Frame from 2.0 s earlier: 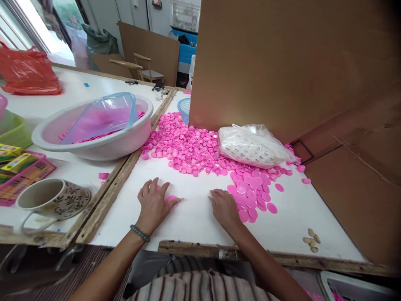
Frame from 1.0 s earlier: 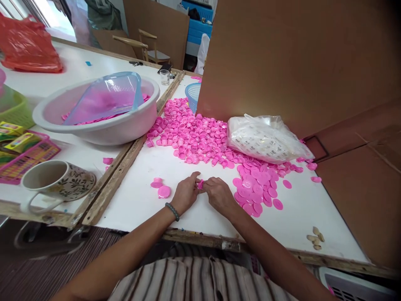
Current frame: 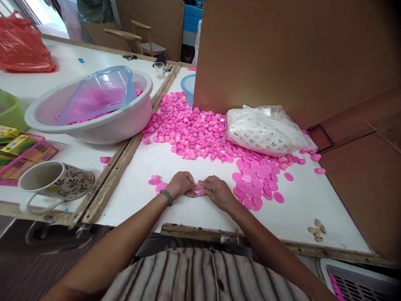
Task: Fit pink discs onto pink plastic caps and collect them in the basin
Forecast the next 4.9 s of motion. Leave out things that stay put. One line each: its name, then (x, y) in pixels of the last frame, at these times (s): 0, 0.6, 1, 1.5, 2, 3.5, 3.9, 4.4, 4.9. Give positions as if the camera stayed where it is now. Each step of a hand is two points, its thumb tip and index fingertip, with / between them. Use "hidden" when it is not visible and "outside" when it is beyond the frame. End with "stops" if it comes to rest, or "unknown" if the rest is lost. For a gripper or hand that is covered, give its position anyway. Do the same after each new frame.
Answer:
pink plastic disc: (200, 191) (203, 192) (205, 192) (186, 185) (163, 177) stops
pink plastic disc: hidden hidden hidden (207, 181) (207, 181) (201, 188) (201, 189) (200, 189) (197, 191)
left hand: (203, 188)/(194, 184) (203, 191)/(195, 187) (200, 189)/(195, 186) (186, 185)/(190, 182) (203, 185)/(204, 173) (201, 185)/(195, 182) (204, 186)/(196, 182) (202, 194)/(196, 185) (199, 191)/(194, 186)
right hand: (202, 190)/(198, 189) (198, 196)/(203, 195) (204, 193)/(206, 188) (223, 169)/(220, 170) (213, 171)/(213, 172) (201, 189)/(197, 182) (201, 190)/(198, 181) (200, 197)/(201, 191) (215, 191)/(214, 184)

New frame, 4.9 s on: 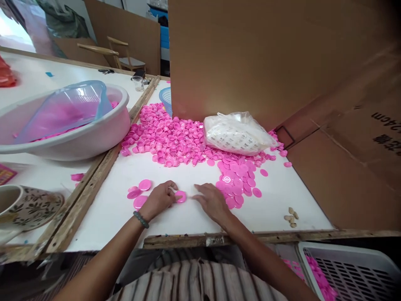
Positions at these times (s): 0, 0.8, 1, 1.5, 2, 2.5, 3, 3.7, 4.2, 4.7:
pink plastic disc: (180, 196) (144, 193) stops
pink plastic disc: hidden (204, 188) (206, 189) (196, 175) (185, 186) (185, 186) (181, 187) (180, 186) (183, 194) (184, 193)
pink plastic cap: hidden hidden hidden hidden hidden (200, 179) (194, 179) (182, 184) hidden hidden
left hand: (182, 196)/(177, 192) (186, 190)/(184, 186) (206, 195)/(204, 192) (196, 191)/(196, 187) (188, 189)/(187, 185) (186, 191)/(185, 182) (185, 189)/(184, 182) (184, 190)/(182, 177) (186, 189)/(180, 188) (188, 189)/(179, 187)
right hand: (198, 194)/(196, 187) (210, 169)/(205, 169) (208, 172)/(202, 168) (200, 166)/(193, 165) (197, 177)/(192, 170) (196, 177)/(196, 178) (196, 181)/(197, 185) (189, 186)/(187, 192) (187, 190)/(182, 184) (185, 193)/(187, 194)

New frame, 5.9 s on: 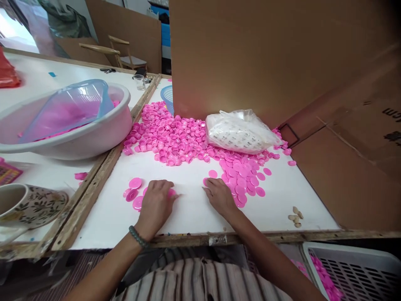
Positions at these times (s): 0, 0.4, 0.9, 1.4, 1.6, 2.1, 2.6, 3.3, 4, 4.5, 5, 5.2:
pink plastic disc: (171, 193) (158, 191) (140, 189) stops
pink plastic disc: (213, 174) (213, 174) (213, 174) (213, 174) (213, 174) (213, 174) (213, 174) (213, 174) (213, 174) (195, 184) (192, 184) (190, 183)
pink plastic disc: (207, 181) (194, 186) (190, 184) (187, 185) (191, 186) (189, 191) (191, 194) (188, 194) (169, 192) (154, 191) stops
pink plastic cap: hidden (206, 159) (194, 183) (189, 184) hidden hidden hidden hidden hidden hidden hidden hidden
pink plastic cap: hidden hidden hidden hidden hidden hidden hidden hidden hidden (198, 171) (191, 181) (190, 182)
left hand: (177, 193)/(176, 188) (170, 188)/(173, 183) (191, 188)/(192, 177) (190, 188)/(191, 176) (190, 189)/(190, 182) (192, 189)/(184, 187) (193, 190)/(186, 187) (186, 193)/(182, 191) (168, 191)/(170, 183) (192, 187)/(192, 177) stops
right hand: (205, 188)/(203, 185) (205, 163)/(205, 162) (199, 182)/(197, 186) (197, 185)/(194, 191) (196, 182)/(193, 185) (191, 193)/(186, 187) (190, 199)/(188, 191) (205, 186)/(205, 177) (195, 161)/(199, 170) (200, 171)/(199, 175) (198, 185)/(189, 184) (197, 187)/(189, 185)

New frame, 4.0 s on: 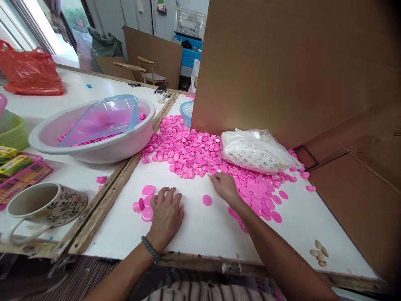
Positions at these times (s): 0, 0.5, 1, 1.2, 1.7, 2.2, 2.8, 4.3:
pink plastic disc: (207, 200) (205, 200) (203, 199) (201, 198) (203, 208) (201, 209) (205, 208) (158, 223)
pink plastic disc: (182, 208) (167, 205) stops
pink plastic cap: hidden (211, 187) (203, 197) (202, 197) hidden hidden hidden hidden
left hand: (181, 205)/(183, 197) (204, 204)/(204, 193) (203, 201)/(204, 193) (201, 201)/(204, 193) (203, 206)/(198, 203) (203, 206)/(197, 202) (205, 207)/(199, 202) (201, 198)/(204, 192)
right hand: (209, 176)/(211, 186) (212, 187)/(211, 191) (211, 202)/(201, 200) (210, 204)/(200, 200) (206, 206)/(201, 199) (204, 208)/(203, 210) (206, 208)/(198, 204) (212, 192)/(209, 195)

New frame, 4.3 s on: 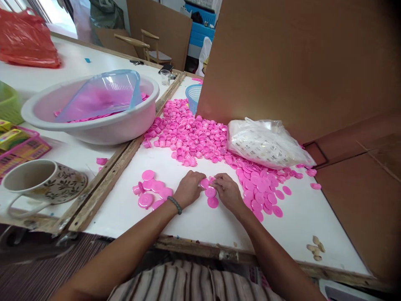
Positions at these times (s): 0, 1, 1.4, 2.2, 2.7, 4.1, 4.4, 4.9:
pink plastic disc: (205, 183) (202, 182) (201, 182) (196, 186) (197, 189) (172, 178) stops
pink plastic disc: (211, 191) (211, 191) (211, 191) hidden hidden (197, 177) stops
pink plastic cap: (212, 180) (202, 180) (202, 181) hidden hidden hidden hidden hidden
pink plastic cap: hidden hidden hidden hidden hidden (193, 162) (199, 174) (197, 176)
left hand: (203, 187)/(207, 181) (199, 187)/(201, 175) (199, 186)/(201, 174) (198, 185)/(189, 181) (192, 187)/(192, 183) (199, 185)/(198, 175) (197, 181)/(197, 170) (197, 182)/(198, 171)
right hand: (215, 182)/(212, 185) (210, 183)/(203, 188) (208, 183)/(202, 186) (197, 187)/(194, 188) (195, 192)/(190, 185) (194, 163)/(196, 166) (202, 174)/(203, 180) (203, 178)/(200, 183)

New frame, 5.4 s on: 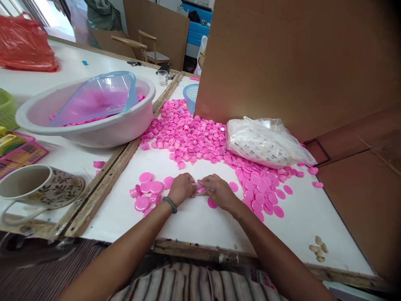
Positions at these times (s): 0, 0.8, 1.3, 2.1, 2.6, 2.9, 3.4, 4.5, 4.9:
pink plastic disc: (200, 190) (199, 193) (199, 193) (163, 195) stops
pink plastic disc: (212, 202) (212, 202) (212, 202) (212, 202) (209, 194) (211, 194) (206, 194) (205, 196) (206, 198)
left hand: (201, 188)/(195, 183) (204, 191)/(194, 183) (201, 189)/(195, 186) (197, 196)/(197, 189) (208, 197)/(208, 191) (206, 197)/(208, 190) (205, 197)/(208, 189) (204, 196)/(198, 189) (203, 197)/(196, 189)
right hand: (201, 192)/(197, 189) (201, 194)/(199, 194) (208, 197)/(207, 189) unknown

